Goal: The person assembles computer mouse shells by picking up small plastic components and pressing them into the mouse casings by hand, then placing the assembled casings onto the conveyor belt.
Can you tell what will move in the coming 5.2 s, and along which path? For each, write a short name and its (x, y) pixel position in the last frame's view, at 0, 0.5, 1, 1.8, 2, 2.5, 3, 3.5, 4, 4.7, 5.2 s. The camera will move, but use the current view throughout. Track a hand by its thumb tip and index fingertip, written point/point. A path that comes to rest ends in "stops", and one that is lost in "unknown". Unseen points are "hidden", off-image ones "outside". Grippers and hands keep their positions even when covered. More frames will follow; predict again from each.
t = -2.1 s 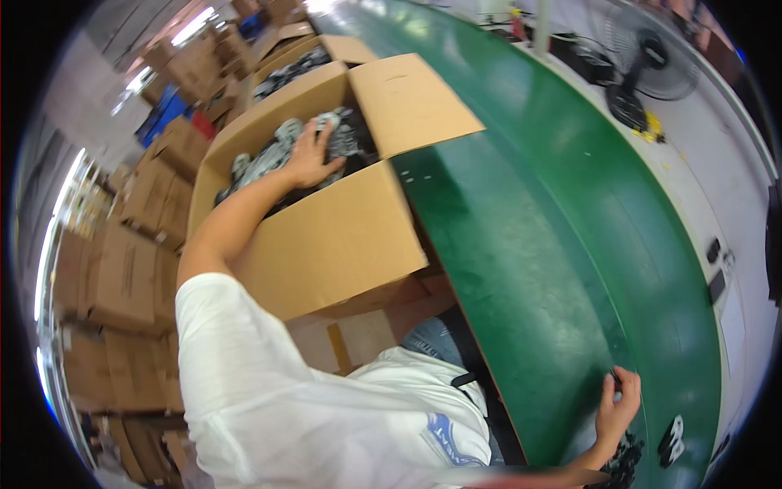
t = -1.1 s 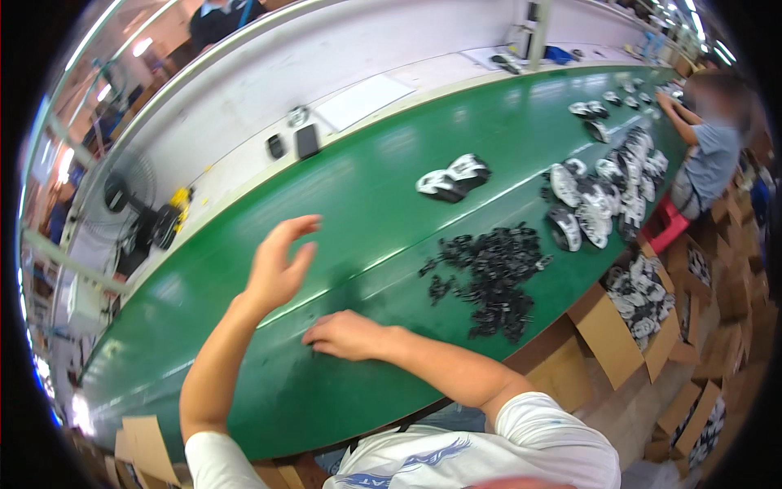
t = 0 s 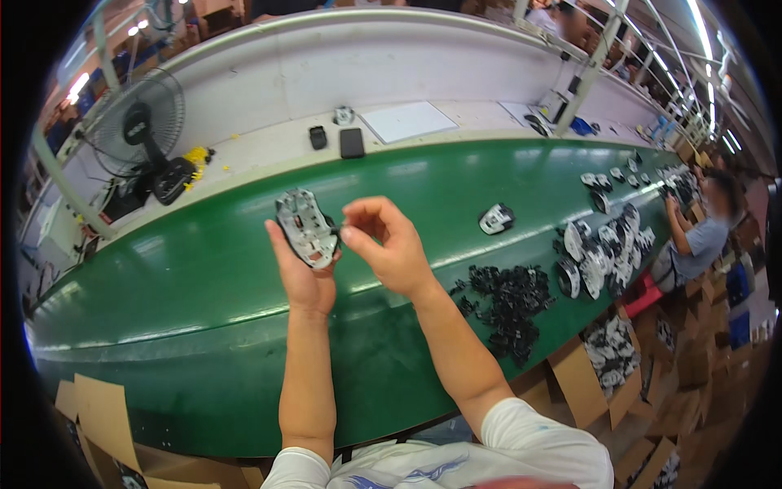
black and white mouse shell: (307, 229) (336, 214) (333, 225) (340, 229) (346, 227) (343, 233) (341, 222) (350, 227) (355, 225) (314, 229) (303, 233)
small black plastic clip: (338, 229) (356, 228) (353, 231) (351, 234) (350, 235) (349, 236) (351, 223) (361, 231) (347, 230) (327, 228) (314, 231)
left hand: (268, 224)/(307, 208) (296, 218)/(338, 202) (313, 221)/(345, 201) (328, 220)/(353, 206) (337, 225)/(353, 208) (306, 219)/(353, 203) (346, 243)/(342, 207) (350, 246)/(342, 214) (357, 244)/(345, 210) (285, 225)/(326, 197) (273, 235)/(306, 200)
right hand: (347, 236)/(349, 217) (368, 234)/(369, 210) (363, 234)/(371, 222) (362, 235)/(369, 232) (363, 240)/(366, 233) (371, 229)/(378, 197) (367, 242)/(376, 186) (365, 239)/(372, 187) (368, 238)/(374, 181) (354, 273)/(361, 190) (355, 278)/(350, 210)

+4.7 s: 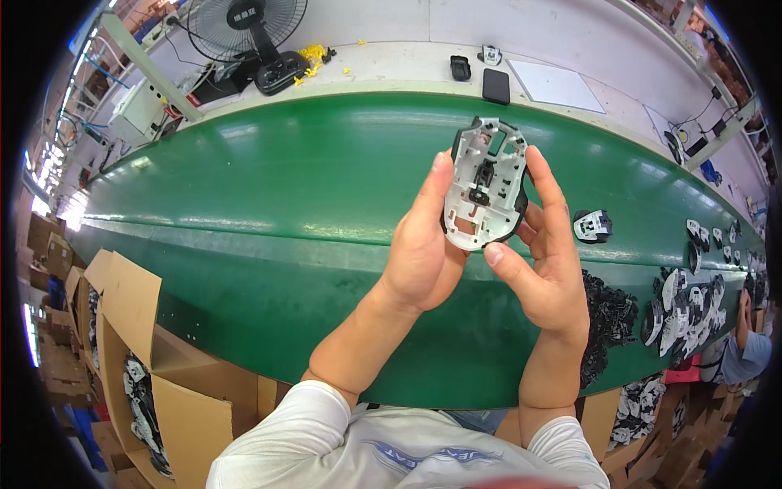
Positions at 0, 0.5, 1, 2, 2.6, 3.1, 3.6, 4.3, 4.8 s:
black and white mouse shell: (486, 183) (482, 183) (480, 187) (140, 344) hidden hidden hidden hidden hidden
black and white mouse shell: (593, 226) (593, 226) (593, 226) (593, 226) (593, 226) (593, 226) (545, 202) (386, 139) (311, 193)
left hand: (431, 157)/(490, 142) (419, 167)/(471, 137) (443, 183)/(461, 137) (130, 350)/(121, 321) (128, 333)/(116, 320) (510, 209)/(506, 178) (534, 198)/(522, 177) (348, 124)/(381, 105) (263, 121)/(285, 96)
right hand: (497, 248)/(534, 151) (498, 254)/(522, 172) (517, 242)/(509, 213) (525, 267)/(508, 231) (583, 327)/(581, 288) (566, 316)/(569, 301) (561, 296)/(572, 266) (502, 214)/(496, 203) (424, 315)/(421, 280)

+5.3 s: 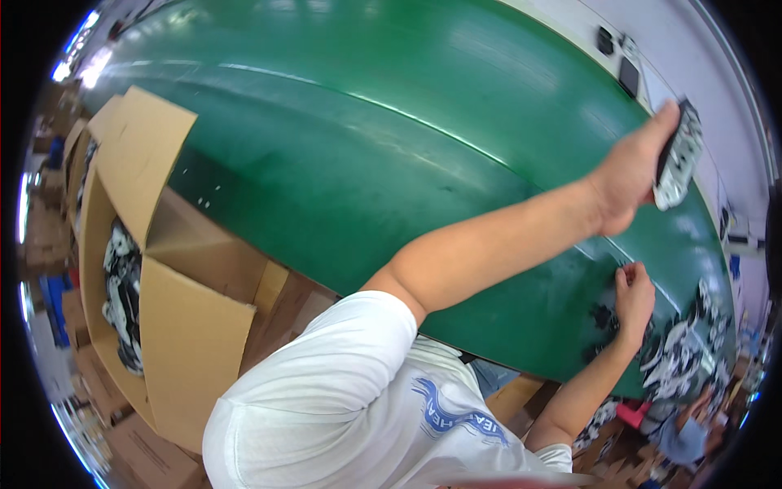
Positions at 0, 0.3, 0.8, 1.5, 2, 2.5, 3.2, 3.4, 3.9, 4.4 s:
black and white mouse shell: (678, 154) (667, 136) (651, 126) (686, 178) (696, 201) (688, 205) (683, 191) (679, 189) (674, 188) (663, 213)
small black plastic clip: hidden (651, 233) (642, 175) (656, 185) (667, 192) (666, 192) (668, 180) (665, 180) (657, 180) (638, 187)
left hand: (666, 93)/(694, 132) (651, 83)/(681, 113) (616, 67)/(648, 85) (661, 129)/(674, 149) (668, 147)/(684, 175) (669, 156)/(679, 179) (664, 183)/(664, 152) (651, 190)/(664, 150) (642, 183)/(657, 152) (624, 203)/(627, 151)
right hand: (622, 270)/(626, 270) (647, 235)/(653, 218) (648, 178)/(657, 163) (658, 190)/(675, 183) (668, 196)/(684, 199) (663, 203)/(676, 205) (669, 200)/(695, 175) (662, 202)/(697, 173) (651, 197)/(690, 162) (645, 237)/(674, 165)

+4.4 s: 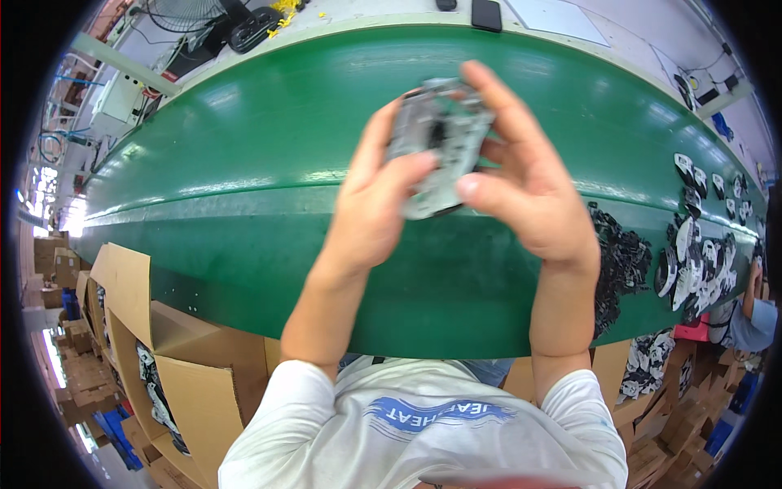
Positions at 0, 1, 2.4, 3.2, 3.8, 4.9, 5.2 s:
small black plastic clip: hidden hidden (482, 143) (475, 127) (349, 175) stops
small black plastic clip: hidden hidden hidden (524, 153) hidden (507, 143) (521, 146)
left hand: (425, 161)/(421, 102) (137, 373)/(138, 367) (502, 156)/(502, 139) (496, 143)/(502, 137) (496, 141)/(501, 143) (500, 153)/(498, 147) (501, 144)/(499, 142)
right hand: (464, 180)/(475, 72) (601, 187)/(598, 172) (531, 152)/(524, 135) (511, 155)/(518, 137) (513, 154)/(516, 138) (522, 149)/(519, 138) (538, 151)/(532, 146)

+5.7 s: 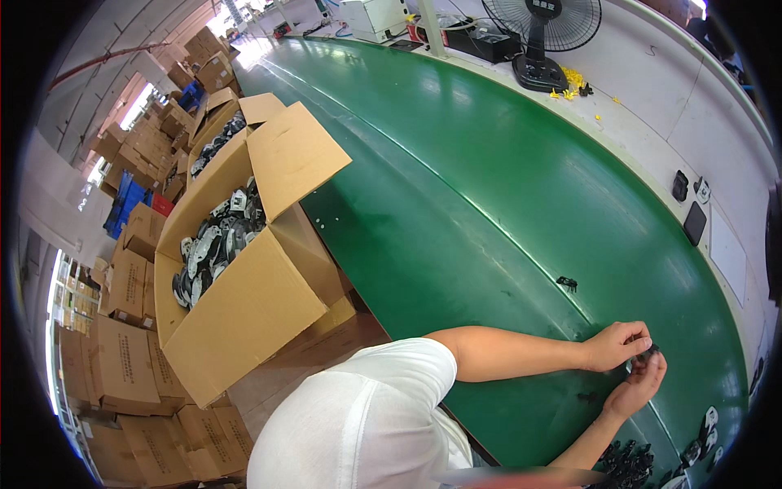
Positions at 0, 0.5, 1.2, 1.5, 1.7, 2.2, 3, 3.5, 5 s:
black and white mouse shell: hidden hidden (706, 419) (706, 419) (706, 419) (706, 419) (706, 419) (706, 419) (686, 322)
small black plastic clip: (648, 353) (645, 353) (642, 340) (639, 340) (639, 339) (640, 345) (644, 374) (683, 421) (681, 327)
left hand: (649, 338)/(642, 344) (648, 341)/(642, 348) (639, 330)/(637, 340) (636, 331)/(631, 339) (634, 331)/(630, 339) (630, 322)/(636, 308) (590, 405)/(616, 393) (693, 392)/(699, 382) (664, 294)/(688, 303)
right hand: (654, 357)/(652, 350) (651, 355)/(651, 346) (641, 349)/(639, 343) (638, 348)/(639, 343) (637, 349)/(640, 343) (644, 353)/(645, 346) (643, 377)/(654, 380) (675, 420)/(685, 429) (684, 329)/(697, 337)

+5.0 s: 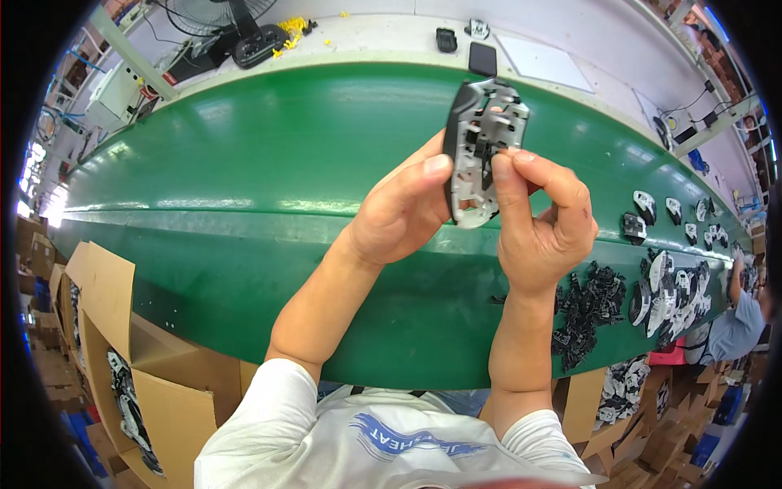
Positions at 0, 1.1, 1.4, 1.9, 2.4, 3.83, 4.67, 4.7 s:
black and white mouse shell: (485, 153) (490, 168) (494, 162) (468, 153) (460, 161) hidden hidden hidden
black and white mouse shell: (633, 227) (633, 227) (633, 227) (633, 227) (633, 227) (633, 227) (589, 191) (570, 182)
small black plastic clip: (487, 161) (486, 163) (490, 160) (470, 152) (456, 155) hidden hidden hidden
left hand: (427, 149)/(485, 130) (442, 145)/(490, 126) (470, 178)/(481, 132) (448, 172)/(454, 121) (447, 174)/(441, 131) (118, 247)/(123, 242) (596, 198)/(585, 189) (579, 188)/(574, 182)
right hand: (496, 160)/(520, 156) (512, 155)/(538, 127) (505, 156)/(529, 118) (472, 174)/(511, 124) (465, 174)/(496, 120) (449, 288)/(449, 275) (461, 298)/(451, 284) (463, 295)/(452, 283)

